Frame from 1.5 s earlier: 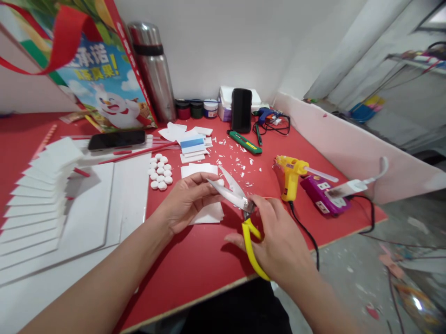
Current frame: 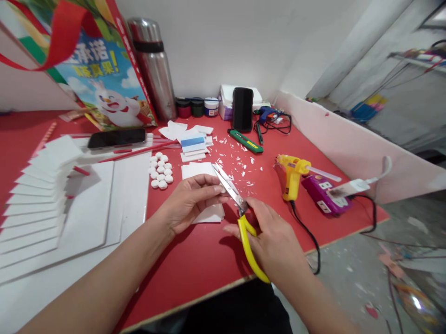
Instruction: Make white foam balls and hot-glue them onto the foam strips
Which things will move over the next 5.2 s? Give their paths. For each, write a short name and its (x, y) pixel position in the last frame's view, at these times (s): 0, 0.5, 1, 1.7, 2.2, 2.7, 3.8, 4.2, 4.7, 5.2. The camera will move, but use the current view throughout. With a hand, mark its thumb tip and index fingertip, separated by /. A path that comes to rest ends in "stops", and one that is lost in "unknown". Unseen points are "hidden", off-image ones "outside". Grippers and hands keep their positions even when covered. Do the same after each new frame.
scissors with yellow and red handles: (242, 209) (263, 199) (258, 201) (246, 207) (247, 209) (270, 198) (247, 206) (246, 206) (251, 205) (239, 182)
left hand: (224, 189)/(219, 184) (224, 191)/(220, 180) (217, 184)/(217, 178) (224, 192)/(223, 184) (223, 192)/(221, 189) (221, 189)/(221, 180) (223, 189)/(221, 182) (222, 188)/(220, 182) (221, 188)/(218, 181) (215, 183)/(217, 176)
right hand: (230, 220)/(243, 204) (248, 209)/(259, 199) (239, 224)/(255, 198) (225, 240)/(246, 203) (232, 228)/(247, 201) (251, 211)/(265, 200) (228, 229)/(249, 196) (230, 225)/(247, 196) (244, 213)/(251, 203) (239, 191)/(247, 188)

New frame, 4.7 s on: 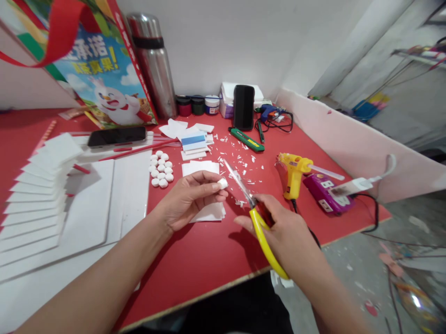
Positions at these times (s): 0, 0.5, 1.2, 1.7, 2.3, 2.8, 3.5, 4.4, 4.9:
scissors with yellow and red handles: (252, 203) (239, 181) (234, 183) stops
small white foam ball: (223, 184) (216, 179) (204, 169) (207, 165) (205, 169) stops
left hand: (222, 187)/(219, 179) (215, 181)/(217, 174) (205, 166)/(202, 167) (209, 170)/(207, 163) (210, 172)/(206, 167) (210, 173)/(207, 168) (210, 174)/(207, 170) (208, 173)/(206, 168) (204, 167)/(203, 171)
right hand: (244, 212)/(252, 202) (239, 190)/(248, 187) (208, 175)/(205, 172) (211, 166)/(209, 168) (206, 168)/(210, 172) (208, 168)/(212, 171) (207, 172)/(210, 172) (210, 167)/(211, 167) (206, 173)/(207, 170)

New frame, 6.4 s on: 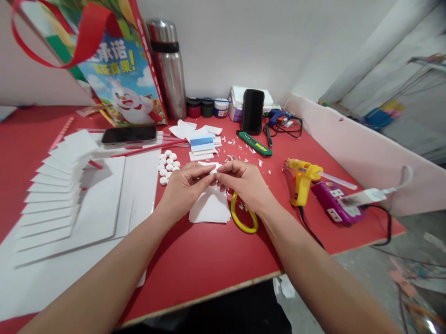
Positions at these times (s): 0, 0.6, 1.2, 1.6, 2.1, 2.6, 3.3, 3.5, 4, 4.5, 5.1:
scissors with yellow and red handles: (242, 186) (242, 186) (242, 186) (242, 186) (248, 185) (251, 193) (242, 198) (242, 198) (243, 200) (264, 188) (244, 199)
left hand: (215, 176)/(220, 169) (219, 176)/(218, 163) (215, 172)/(210, 167) (212, 171)/(209, 166) (211, 174)/(208, 166) (218, 178)/(216, 172) (219, 181)/(218, 176) (220, 181)/(219, 176) (219, 180)/(217, 176) (218, 181)/(218, 171) (217, 185)/(218, 175)
right hand: (214, 175)/(219, 175) (218, 169)/(218, 172) (217, 167)/(222, 170) (235, 174)/(235, 179) (253, 204)/(257, 194) (236, 220)/(252, 189) (230, 223)/(245, 188) (229, 223)/(245, 189) (237, 216)/(245, 195) (254, 206)/(266, 187) (223, 233)/(244, 190)

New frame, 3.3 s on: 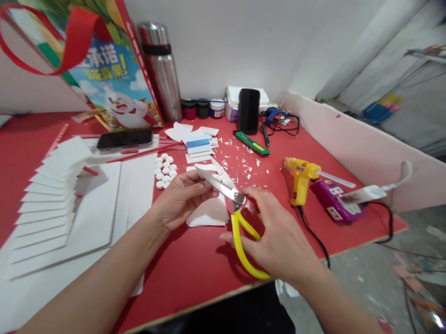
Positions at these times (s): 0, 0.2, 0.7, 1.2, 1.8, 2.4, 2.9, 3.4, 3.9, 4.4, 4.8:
scissors with yellow and red handles: (239, 200) (239, 201) (241, 202) (262, 189) (241, 201) (237, 202) (239, 203) (252, 195) (244, 201) stops
left hand: (214, 184)/(214, 179) (215, 184)/(215, 179) (215, 183)/(213, 179) (214, 184)/(214, 173) (213, 188)/(213, 178) (211, 189)/(210, 177) (213, 186)/(210, 180) (210, 182)/(209, 175) (212, 182)/(208, 184) (212, 186)/(213, 186) (213, 187)/(214, 189)
right hand: (228, 226)/(243, 190) (227, 226)/(242, 190) (235, 219)/(243, 197) (252, 208)/(263, 188) (221, 237)/(241, 192) (222, 230)/(238, 195) (229, 223)/(241, 196) (240, 210)/(252, 197) (230, 226)/(244, 194) (230, 218)/(241, 192) (232, 219)/(242, 194)

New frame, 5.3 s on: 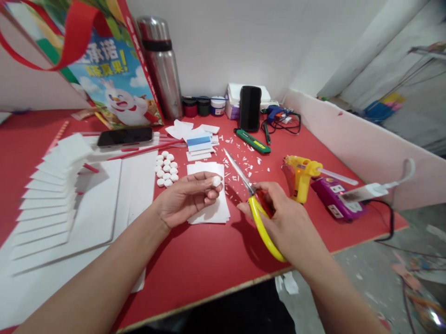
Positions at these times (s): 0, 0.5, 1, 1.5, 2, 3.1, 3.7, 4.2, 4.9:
scissors with yellow and red handles: (252, 190) (244, 180) stops
small white foam ball: (217, 181) (216, 179) (207, 174) (205, 168) (205, 168) (201, 172) (206, 175) (156, 177) (161, 189)
left hand: (216, 184)/(218, 182) (218, 182)/(216, 176) (212, 179)/(211, 171) (210, 170)/(205, 165) (208, 172)/(209, 164) (203, 174)/(202, 172) (205, 177)/(207, 175) (157, 176)/(157, 176) (164, 192)/(161, 186)
right hand: (246, 202)/(253, 194) (245, 186)/(251, 185) (207, 169)/(212, 173) (207, 168)/(210, 167) (206, 166)/(210, 167) (201, 170)/(203, 170) (205, 173)/(207, 173) (224, 159)/(222, 167) (222, 162)/(219, 170)

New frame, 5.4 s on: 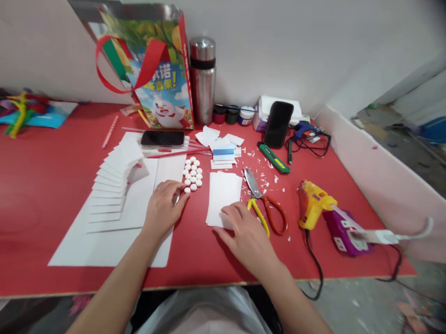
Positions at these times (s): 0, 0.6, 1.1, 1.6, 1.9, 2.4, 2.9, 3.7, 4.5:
thin white paper sheet: (224, 199) (224, 199) (224, 199) (224, 199) (229, 201) (224, 201) (228, 204) (253, 179) (224, 174)
left hand: (187, 192)/(186, 189) (199, 183)/(194, 189) (212, 184)/(217, 185) (214, 181)/(213, 184) (215, 182)/(210, 187) (210, 177)/(209, 186) (212, 180)/(212, 191) (249, 210)/(243, 158) (218, 170)/(221, 175)
right hand: (218, 224)/(222, 216) (210, 222)/(220, 219) (216, 217)/(219, 219) (214, 225)/(219, 222) (217, 226)/(219, 224) (222, 227)/(220, 231) (240, 213)/(239, 217) (271, 173)/(274, 176) (248, 165)/(250, 162)

